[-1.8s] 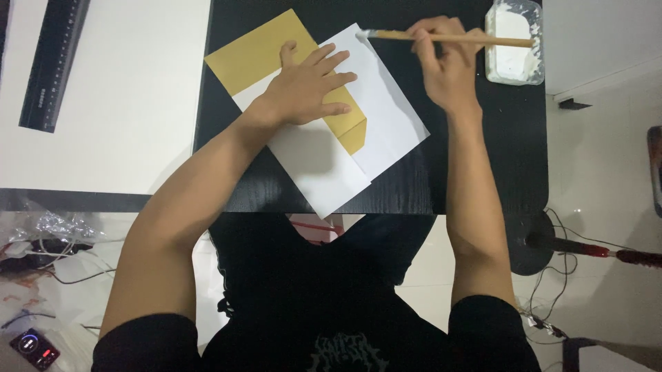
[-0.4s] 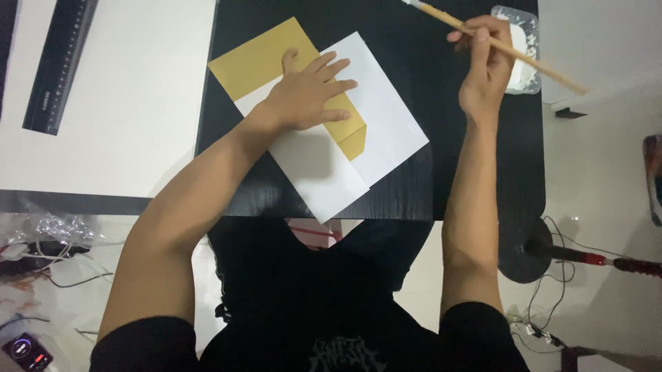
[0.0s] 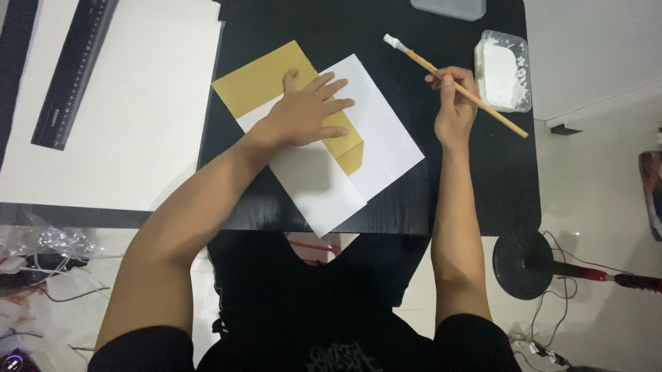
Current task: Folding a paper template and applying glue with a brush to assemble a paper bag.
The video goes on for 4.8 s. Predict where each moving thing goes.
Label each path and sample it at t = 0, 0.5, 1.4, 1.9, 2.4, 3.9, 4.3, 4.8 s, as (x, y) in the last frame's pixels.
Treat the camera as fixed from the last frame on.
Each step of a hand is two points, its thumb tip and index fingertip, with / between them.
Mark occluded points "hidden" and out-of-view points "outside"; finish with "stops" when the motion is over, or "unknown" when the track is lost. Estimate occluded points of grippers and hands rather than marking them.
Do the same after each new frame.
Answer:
wooden glue brush: (456, 86) (454, 86) (437, 92) (449, 96) (446, 91) (453, 113) (438, 91) (458, 91)
right hand: (447, 76)/(440, 72) (433, 80)/(437, 73) (409, 85)/(406, 82) (430, 83)/(426, 81) (428, 82)/(427, 75) (425, 108)/(428, 103) (412, 87)/(412, 81) (426, 88)/(427, 86)

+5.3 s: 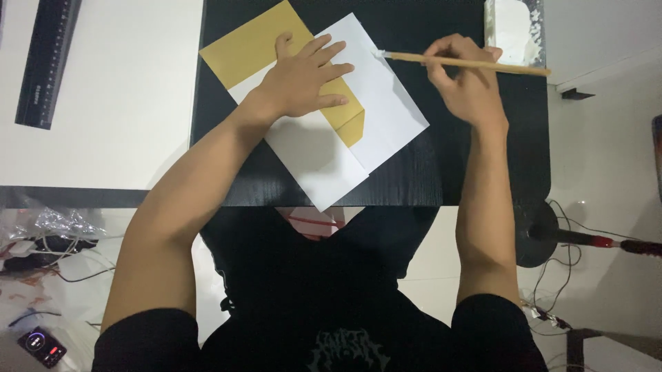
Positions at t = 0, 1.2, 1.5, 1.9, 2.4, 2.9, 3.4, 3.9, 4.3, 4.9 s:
wooden glue brush: (462, 63) (491, 66) (478, 74) (477, 94) (470, 73) (486, 81) (492, 81) (502, 108) (522, 126) (473, 134)
right hand: (429, 61)/(431, 57) (456, 55)/(457, 49) (443, 65)/(450, 62) (442, 87)/(445, 84) (440, 61)/(442, 66) (452, 69)/(451, 76) (459, 67)/(458, 74) (465, 98)/(468, 103) (492, 111)/(496, 110) (467, 129)/(464, 120)

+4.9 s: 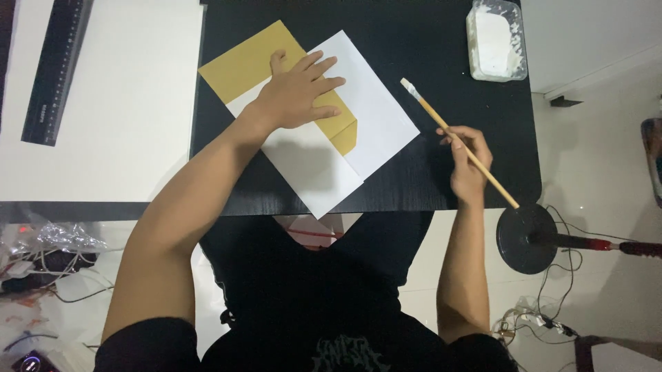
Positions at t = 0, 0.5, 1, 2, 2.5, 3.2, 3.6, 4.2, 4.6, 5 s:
wooden glue brush: (459, 143) (464, 148) (463, 147) (462, 150) (472, 142) (501, 143) (490, 136) (496, 137) (511, 163) (463, 172)
left hand: (337, 110)/(340, 82) (338, 111)/(330, 91) (337, 111)/(329, 92) (337, 114)/(330, 93) (338, 115)/(329, 93) (338, 113)/(329, 92) (337, 113)/(328, 93) (337, 111)/(327, 91) (338, 113)/(330, 91) (338, 110)/(332, 88)
right hand: (453, 139)/(450, 130) (460, 139)/(455, 133) (461, 140)/(453, 133) (461, 142)/(455, 136) (452, 136)/(457, 130) (463, 135)/(465, 133) (456, 128)/(456, 123) (462, 129)/(461, 127) (483, 144)/(486, 143) (448, 165)/(446, 158)

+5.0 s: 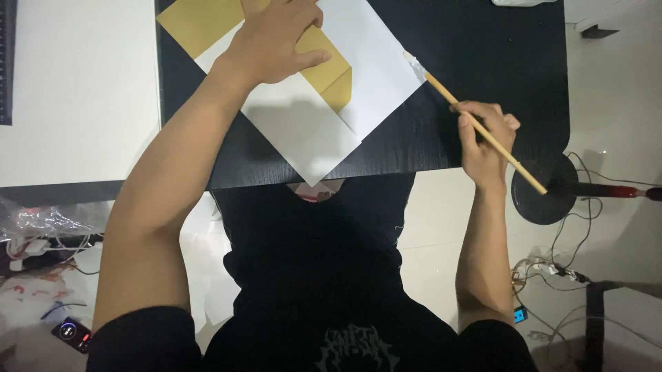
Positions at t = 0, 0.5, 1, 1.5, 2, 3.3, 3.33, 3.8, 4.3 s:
wooden glue brush: (475, 122) (492, 143) (507, 105) (531, 110) (517, 113) (530, 122) (534, 120) (496, 90) (562, 113)
right hand: (458, 115)/(455, 107) (472, 135)/(472, 127) (479, 88)/(482, 82) (487, 97)/(486, 92) (478, 92)/(478, 90) (493, 102)/(487, 99) (500, 100)/(492, 97) (458, 70)/(452, 71) (518, 89)/(512, 89)

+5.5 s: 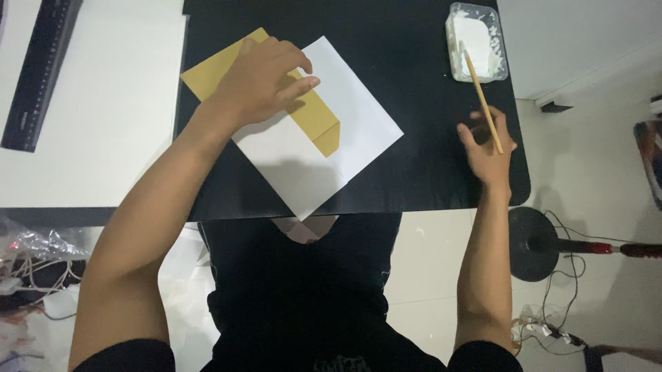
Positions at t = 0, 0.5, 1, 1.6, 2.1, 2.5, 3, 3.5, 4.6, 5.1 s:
wooden glue brush: (481, 96) (465, 98) stops
white and mustard paper bag template: (291, 120) (291, 120) (291, 120) (297, 117) (294, 119) (294, 118) (301, 105) stops
left hand: (314, 81)/(302, 76) (253, 161)/(244, 158) (261, 155)/(254, 151) (261, 153)/(254, 150) (256, 154)/(257, 147) (261, 160)/(263, 149) (284, 157)/(289, 132) (292, 149)/(296, 125) stops
right hand: (460, 130)/(482, 110) (430, 167)/(428, 165) (395, 169)/(382, 160) (416, 115)/(411, 91) (376, 76)/(376, 76) (372, 71)/(371, 72) (355, 76)/(357, 75) (329, 103)/(333, 105) (329, 112)/(332, 115) (324, 122)/(328, 115)

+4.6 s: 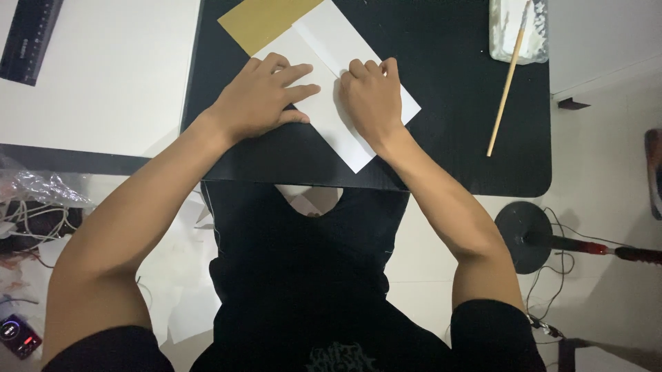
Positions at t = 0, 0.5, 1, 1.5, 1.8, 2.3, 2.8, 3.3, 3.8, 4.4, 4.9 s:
wooden glue brush: (509, 79) (509, 79) (509, 79) (509, 79) (509, 79) (509, 79) (509, 79) (531, 66) (529, 64) stops
left hand: (306, 117)/(315, 87) (305, 117)/(315, 87) (305, 115)/(314, 85) (298, 98)/(300, 85) (292, 88)/(295, 80) (287, 76)/(287, 72) (287, 78)/(289, 74) (285, 81)/(287, 76) (281, 75)/(280, 54) (278, 76)/(279, 60) (290, 86)/(291, 70)
right hand: (349, 79)/(351, 83) (342, 90)/(347, 82) (342, 150)/(374, 114) (388, 119)/(387, 104) (334, 72)/(323, 34) (333, 91)/(326, 71) (486, 103)/(530, 71) (528, 78)/(534, 65) (484, 51)/(499, 24) (371, 67)/(370, 47) (372, 66)/(370, 46)

